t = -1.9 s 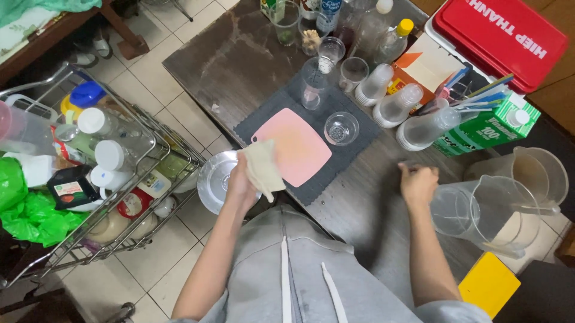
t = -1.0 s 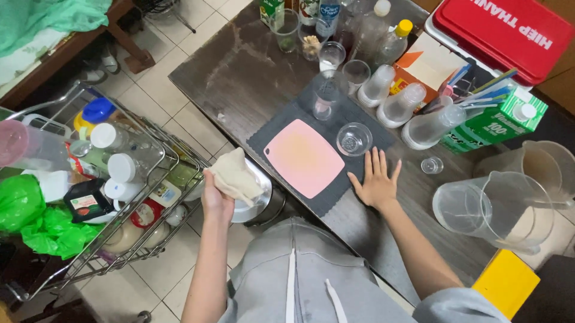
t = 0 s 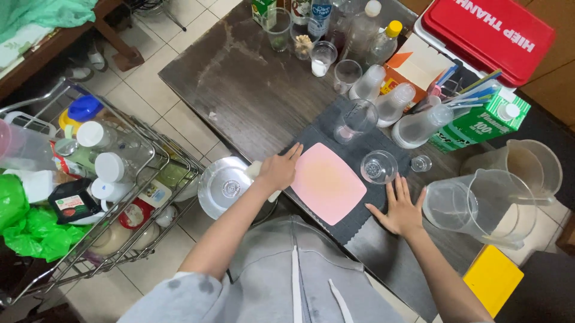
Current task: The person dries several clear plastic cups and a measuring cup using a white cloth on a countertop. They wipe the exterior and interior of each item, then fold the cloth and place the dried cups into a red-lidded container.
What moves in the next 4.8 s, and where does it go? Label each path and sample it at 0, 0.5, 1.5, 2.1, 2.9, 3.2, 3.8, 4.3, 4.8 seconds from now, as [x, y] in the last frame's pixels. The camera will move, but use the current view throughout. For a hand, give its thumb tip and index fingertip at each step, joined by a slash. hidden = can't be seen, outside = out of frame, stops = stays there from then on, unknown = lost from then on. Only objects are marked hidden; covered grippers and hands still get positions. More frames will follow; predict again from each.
white cloth: [256, 170] [234, 161] [248, 116] [240, 180] [269, 163] [283, 158] [275, 163] [270, 164] [282, 190]
clear domed shaker lid: [378, 167] [378, 167] [378, 167] [378, 167] [331, 140] [303, 158] [279, 166] [281, 176] [283, 193]
dark grey mat: [343, 170] [323, 153] [316, 139] [318, 139] [311, 148] stops
pink cutting board: [327, 183] [307, 167] [297, 159] [298, 157] [294, 166] stops
left hand: [289, 169]/[300, 148] [264, 157]/[273, 137] [275, 121]/[292, 99] [251, 160]/[255, 135] [245, 140]/[250, 132] [255, 141]/[281, 117] [294, 169]/[284, 148] [280, 163]/[270, 148] [274, 164]/[277, 166]
right hand: [367, 203]/[386, 178] [347, 182]/[366, 159] [338, 172]/[358, 150] [340, 176]/[368, 140] [319, 160]/[341, 124] [289, 183]/[294, 129] [295, 148]/[287, 148] [294, 137]/[294, 159] [286, 157]/[284, 174]

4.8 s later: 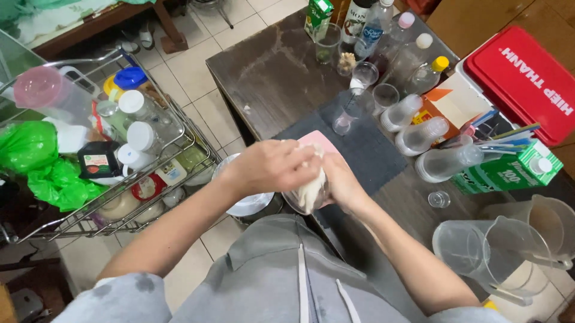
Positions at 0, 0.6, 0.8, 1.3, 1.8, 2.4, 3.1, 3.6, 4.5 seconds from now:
white cloth: [310, 184] [299, 153] [304, 154] [323, 168] [323, 155] [319, 140] [319, 129] [321, 136] [313, 138]
clear domed shaker lid: [305, 190] [309, 165] [309, 166] [318, 182] [326, 160] [326, 145] [325, 130] [324, 132] [315, 136]
left hand: [308, 158]/[310, 160] [307, 152]/[301, 133] [312, 153]/[302, 133] [315, 147]/[331, 142] [305, 140]/[317, 136] [313, 146]/[311, 146] [316, 131]/[311, 136] [318, 136]/[310, 145] [308, 141]/[304, 136]
right hand: [316, 156]/[310, 173] [337, 141]/[322, 152] [335, 137]/[320, 152] [320, 133]/[321, 159] [322, 127]/[321, 149] [339, 127]/[324, 148] [350, 112]/[336, 129] [347, 109]/[336, 128] [338, 112]/[329, 134]

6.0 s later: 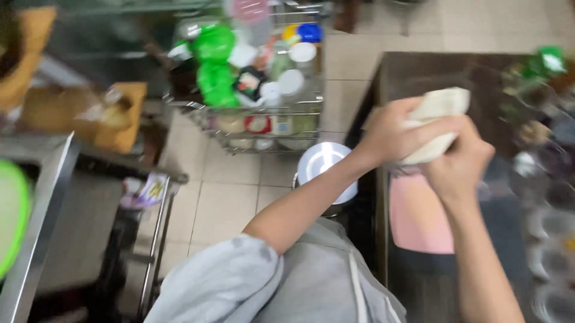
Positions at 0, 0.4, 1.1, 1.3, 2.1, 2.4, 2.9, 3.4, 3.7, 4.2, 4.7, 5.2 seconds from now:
white cloth: [437, 121] [439, 114] [407, 144] [410, 162] [414, 148] [438, 163] [423, 148] [427, 158] [439, 179] [467, 175] [447, 176] [442, 186]
clear domed shaker lid: hidden [427, 163] [413, 142] [419, 148] [416, 148] [441, 153] [424, 142] [430, 156] [438, 177] [467, 191] [459, 202] [440, 204]
left hand: [453, 122]/[435, 128] [436, 117]/[457, 120] [397, 141]/[404, 135] [397, 163]/[388, 163] [406, 152]/[411, 140] [415, 163]/[438, 157] [403, 152]/[408, 149] [414, 161]/[427, 157] [430, 184]/[426, 177] [468, 183]/[470, 160] [482, 194]/[465, 188] [466, 215]/[454, 201]
right hand: [434, 133]/[432, 122] [459, 128]/[441, 113] [430, 136]/[441, 143] [436, 133]/[446, 150] [448, 140]/[449, 164] [468, 143]/[466, 153] [443, 137]/[440, 140] [453, 138]/[443, 158] [472, 160]/[463, 177] [475, 171]/[471, 179] [515, 175]/[519, 168] [516, 177]/[538, 152]

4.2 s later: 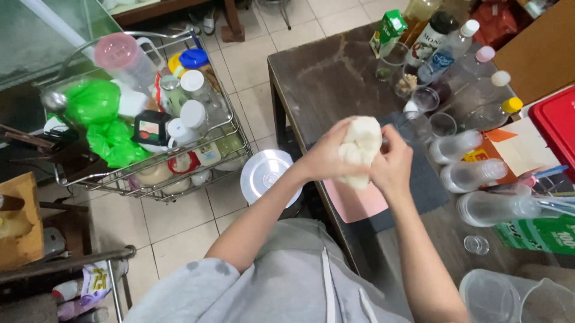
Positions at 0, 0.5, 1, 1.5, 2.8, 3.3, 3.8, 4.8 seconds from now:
white cloth: [360, 148] [349, 153] [349, 163] [328, 135] [331, 143] [342, 141] [341, 133] [354, 140]
clear domed shaker lid: [373, 157] [367, 171] [353, 180] [352, 132] [364, 152] [370, 161] [374, 164] [405, 170]
left hand: [362, 156]/[360, 133] [379, 158]/[367, 157] [374, 182]/[364, 171] [338, 119]/[342, 123] [358, 130]/[346, 123] [370, 146]/[365, 126] [358, 125]/[363, 111] [376, 168]/[368, 153]
right hand: [371, 138]/[371, 146] [394, 133]/[396, 125] [390, 138]/[401, 108] [327, 158]/[335, 138] [342, 175]/[355, 152] [385, 144]/[372, 134] [377, 176]/[373, 160] [430, 152]/[407, 148]

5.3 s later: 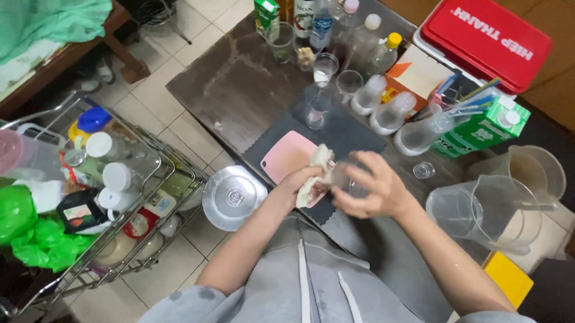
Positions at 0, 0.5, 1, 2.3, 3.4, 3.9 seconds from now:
white cloth: [316, 174] [284, 162] [261, 168] [237, 187] [276, 169] [281, 149]
clear domed shaker lid: [350, 179] hidden hidden [435, 175] stops
tall clear measuring shaker cup: [317, 106] [317, 106] [317, 106] [302, 113] [298, 157] [305, 159]
left hand: [325, 177]/[325, 173] [299, 156]/[292, 156] [270, 155]/[270, 158] [243, 176]/[236, 178] [309, 171]/[292, 152] [288, 149]/[286, 142]
right hand: [340, 202]/[336, 191] [407, 166]/[421, 156] [410, 160]/[429, 151] [298, 142]/[313, 109] [304, 135]/[302, 131] [309, 127]/[306, 130]

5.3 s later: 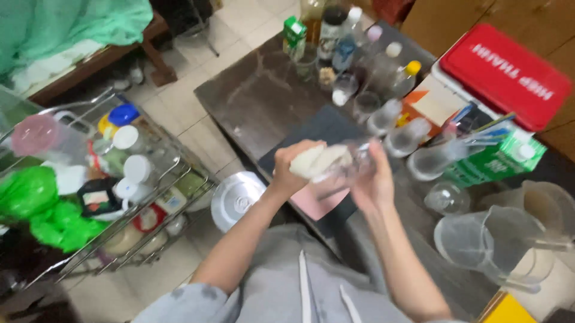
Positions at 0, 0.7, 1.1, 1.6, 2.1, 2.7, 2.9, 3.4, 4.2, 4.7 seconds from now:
white cloth: [318, 161] [268, 132] [275, 159] [342, 169] [332, 194] [321, 204] [320, 208] [352, 190] [346, 186] [337, 185]
tall clear measuring shaker cup: [342, 168] [343, 148] [339, 156] [356, 162] [335, 172] [325, 173] [325, 174] [340, 182] [334, 175] [331, 173]
left hand: [327, 163]/[321, 150] [278, 130]/[269, 123] [273, 161]/[270, 149] [335, 193]/[334, 160] [335, 206]/[353, 192] [327, 230]/[335, 205] [329, 231]/[325, 202] [368, 186]/[379, 165] [361, 181]/[358, 177] [347, 199]/[351, 190]
right hand: [370, 147]/[370, 144] [380, 129]/[370, 134] [371, 139]/[362, 149] [370, 140]/[362, 145] [356, 146]/[363, 154] [341, 147]/[351, 153] [346, 152]/[351, 158] [364, 157]/[346, 148] [335, 144]/[350, 143] [357, 160]/[346, 136]

